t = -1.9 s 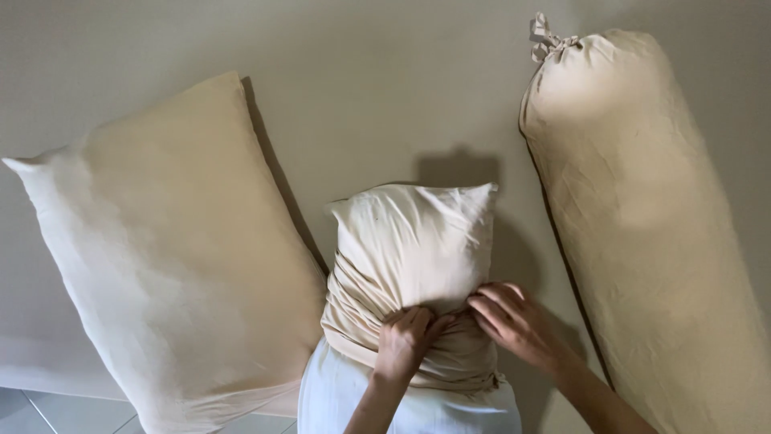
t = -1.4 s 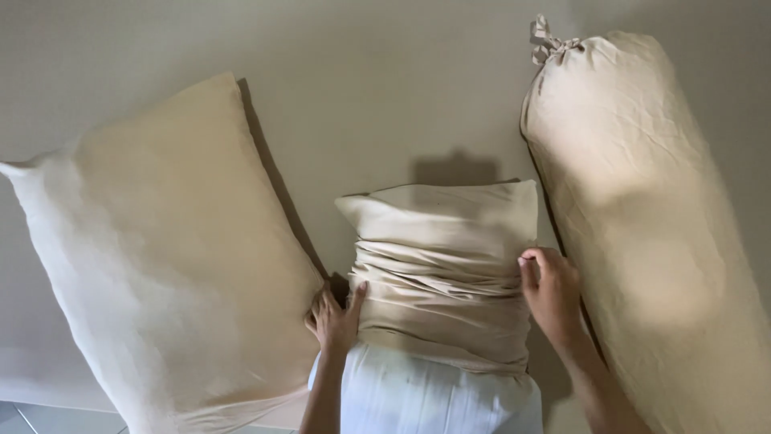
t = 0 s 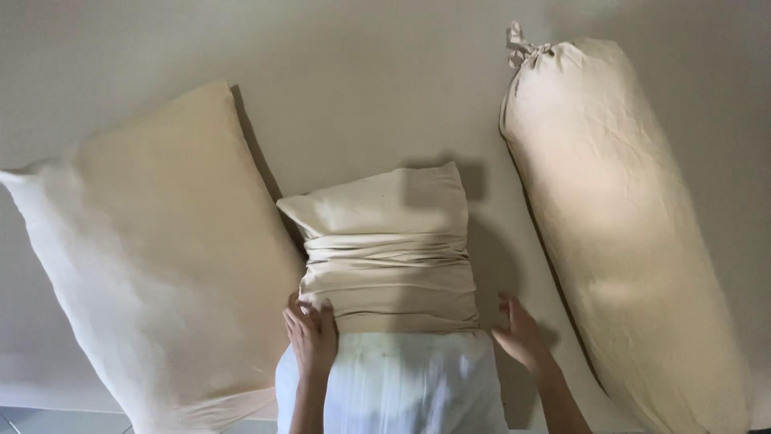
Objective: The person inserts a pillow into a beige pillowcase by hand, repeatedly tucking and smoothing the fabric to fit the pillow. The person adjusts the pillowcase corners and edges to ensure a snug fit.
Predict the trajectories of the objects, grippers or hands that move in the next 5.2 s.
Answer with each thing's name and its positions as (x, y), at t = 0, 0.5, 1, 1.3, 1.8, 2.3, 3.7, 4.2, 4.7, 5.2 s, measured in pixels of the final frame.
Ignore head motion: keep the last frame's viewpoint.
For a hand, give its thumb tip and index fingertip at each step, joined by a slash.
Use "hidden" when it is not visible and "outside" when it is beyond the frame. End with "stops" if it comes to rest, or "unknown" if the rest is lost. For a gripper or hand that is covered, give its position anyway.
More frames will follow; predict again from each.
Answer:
beige pillowcase: (385, 256) (391, 203) (368, 216) (364, 230) (363, 229) (363, 232) (355, 228) (372, 243) (385, 246) (385, 238)
white pillow: (398, 376) (392, 355) (402, 368) (399, 368) (394, 365) (397, 361) (380, 368) (382, 388) (416, 385) (409, 381)
left hand: (328, 306)/(299, 293) (339, 301)/(333, 252) (363, 300)/(344, 278) (370, 309)/(341, 298) (348, 287)/(335, 273) (352, 287)/(336, 273) (326, 285)/(319, 273) (325, 323)/(317, 286) (381, 332)/(376, 321) (366, 319)/(363, 309)
right hand: (492, 330)/(501, 294) (428, 335)/(419, 310) (427, 258)/(414, 237) (405, 242)/(402, 229) (398, 290)/(391, 266) (382, 207)/(377, 201) (392, 287)/(392, 269) (387, 358)/(384, 350) (393, 238)/(394, 212) (404, 277)/(404, 271)

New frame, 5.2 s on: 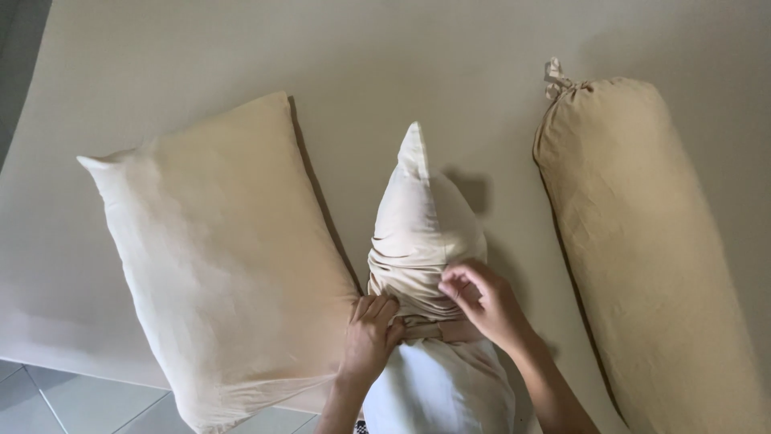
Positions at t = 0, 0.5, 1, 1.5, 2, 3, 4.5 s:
beige pillowcase: (425, 247) (453, 251) (460, 250) (453, 261) (505, 257) (470, 263) (438, 264)
white pillow: (440, 383) (468, 381) (477, 385) (470, 381) (483, 379) (483, 386) (546, 376)
left hand: (400, 322)/(398, 312) (468, 327)/(466, 319) (473, 331)/(473, 323) (473, 330)/(471, 322) (456, 303)/(423, 284) (413, 321)/(423, 351) (408, 285)/(382, 239)
right hand: (442, 285)/(443, 279) (480, 242)/(480, 236) (480, 242)/(483, 236) (480, 295)/(481, 300) (569, 287)/(567, 285) (448, 361)/(482, 299) (436, 280)/(433, 256)

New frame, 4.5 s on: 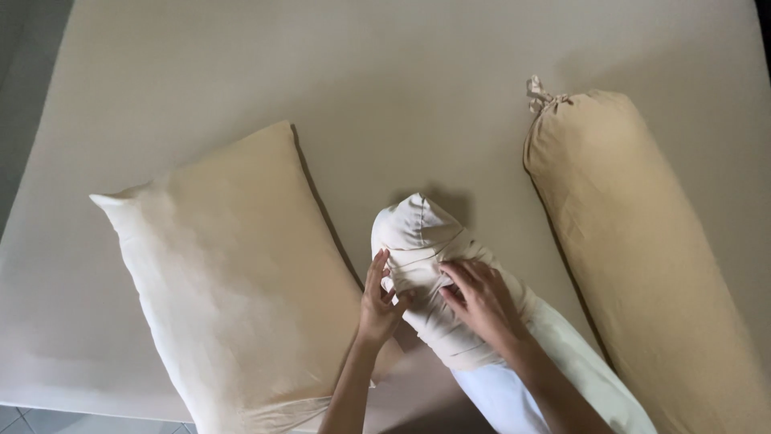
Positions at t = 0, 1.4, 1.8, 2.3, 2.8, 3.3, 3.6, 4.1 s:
beige pillowcase: (443, 275) (401, 257) (386, 266) (448, 255) (432, 250) (499, 275) (498, 263) (479, 293)
white pillow: (548, 374) (501, 393) (478, 400) (434, 403) (410, 396) (471, 426) (478, 400) (460, 432)
left hand: (416, 295)/(389, 254) (445, 354)/(411, 311) (417, 333)/(367, 314) (378, 322)/(371, 300) (468, 349)/(458, 310) (443, 348)/(441, 361) (461, 323)/(435, 350) (425, 331)/(428, 324)
right hand: (442, 289)/(438, 267) (479, 294)/(465, 274) (450, 306)/(446, 308) (492, 338)/(488, 319) (505, 330)/(494, 343) (449, 377)/(468, 392) (526, 291)/(535, 273) (477, 362)/(472, 356)

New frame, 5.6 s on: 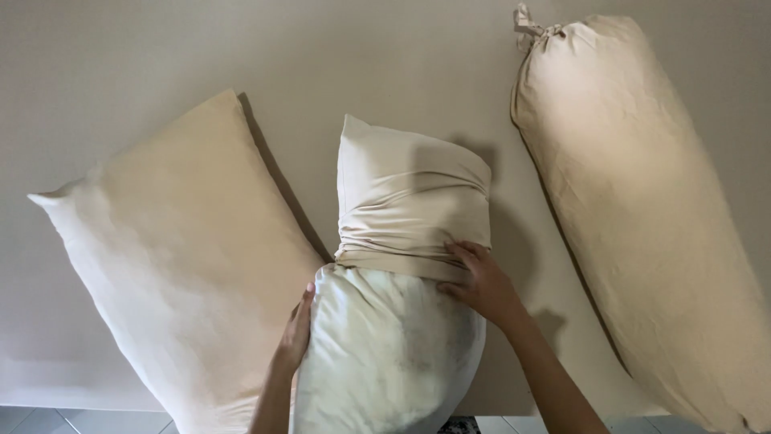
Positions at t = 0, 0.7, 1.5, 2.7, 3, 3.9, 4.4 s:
beige pillowcase: (412, 205) (431, 253) (420, 252) (412, 238) (408, 230) (412, 234) (416, 226)
white pillow: (385, 344) (342, 373) (373, 379) (362, 374) (352, 367) (337, 368) (354, 360)
left hand: (309, 288)/(319, 291) (392, 325)/(401, 305) (398, 335)/(408, 321) (390, 330)/(405, 298) (450, 318)/(445, 279) (418, 319)/(429, 286) (445, 332)/(437, 273)
right hand: (438, 288)/(450, 247) (478, 326)/(475, 302) (466, 255)/(459, 246) (482, 280)/(484, 262) (478, 259)/(471, 255) (446, 333)/(437, 328) (465, 321)/(447, 314)

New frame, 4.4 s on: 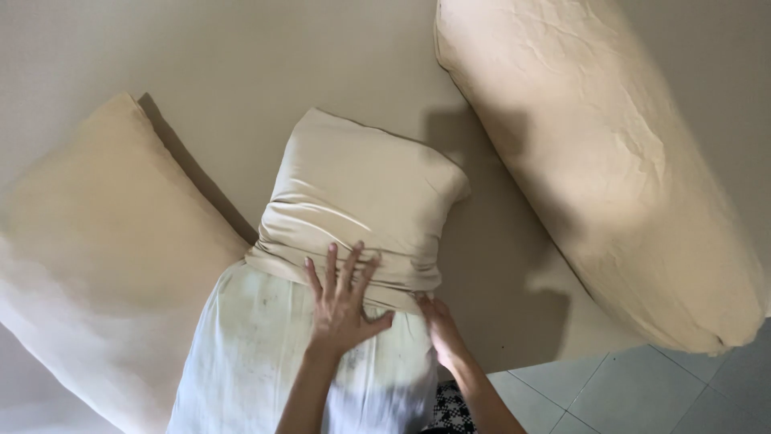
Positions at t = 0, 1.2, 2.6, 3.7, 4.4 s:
beige pillowcase: (357, 211) (364, 242) (428, 219) (421, 212) (418, 211)
white pillow: (307, 356) (374, 370) (421, 363) (418, 356) (414, 361)
left hand: (397, 314)/(378, 256) (330, 316)/(330, 306) (361, 353)/(363, 346) (454, 307)/(455, 294) (345, 261)/(335, 253)
right hand: (420, 299)/(405, 295) (398, 330)/(391, 324) (450, 246)/(472, 208) (500, 236)/(509, 226) (413, 327)/(411, 291)

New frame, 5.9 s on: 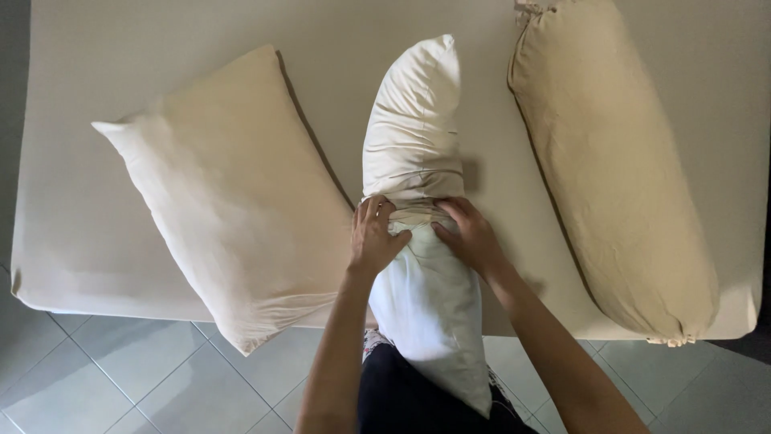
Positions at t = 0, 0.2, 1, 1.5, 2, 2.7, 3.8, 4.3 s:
beige pillowcase: (413, 139) (415, 144) (424, 187) (454, 213) (444, 217) (443, 184) (464, 175) (462, 176)
white pillow: (428, 301) (428, 311) (453, 354) (429, 324) (425, 313) (530, 264) (537, 246) (534, 241)
left hand: (406, 235)/(393, 213) (408, 247)/(394, 232) (452, 308)/(408, 278) (376, 298)/(373, 274) (393, 200)/(373, 212) (390, 240)/(389, 244) (379, 195)/(383, 190) (393, 209)/(415, 198)
right hand: (432, 227)/(435, 205) (435, 223)/(434, 222) (459, 267)/(458, 286) (418, 302)/(405, 281) (498, 250)/(487, 253) (514, 191)/(515, 171) (395, 206)/(398, 196) (414, 208)/(410, 195)

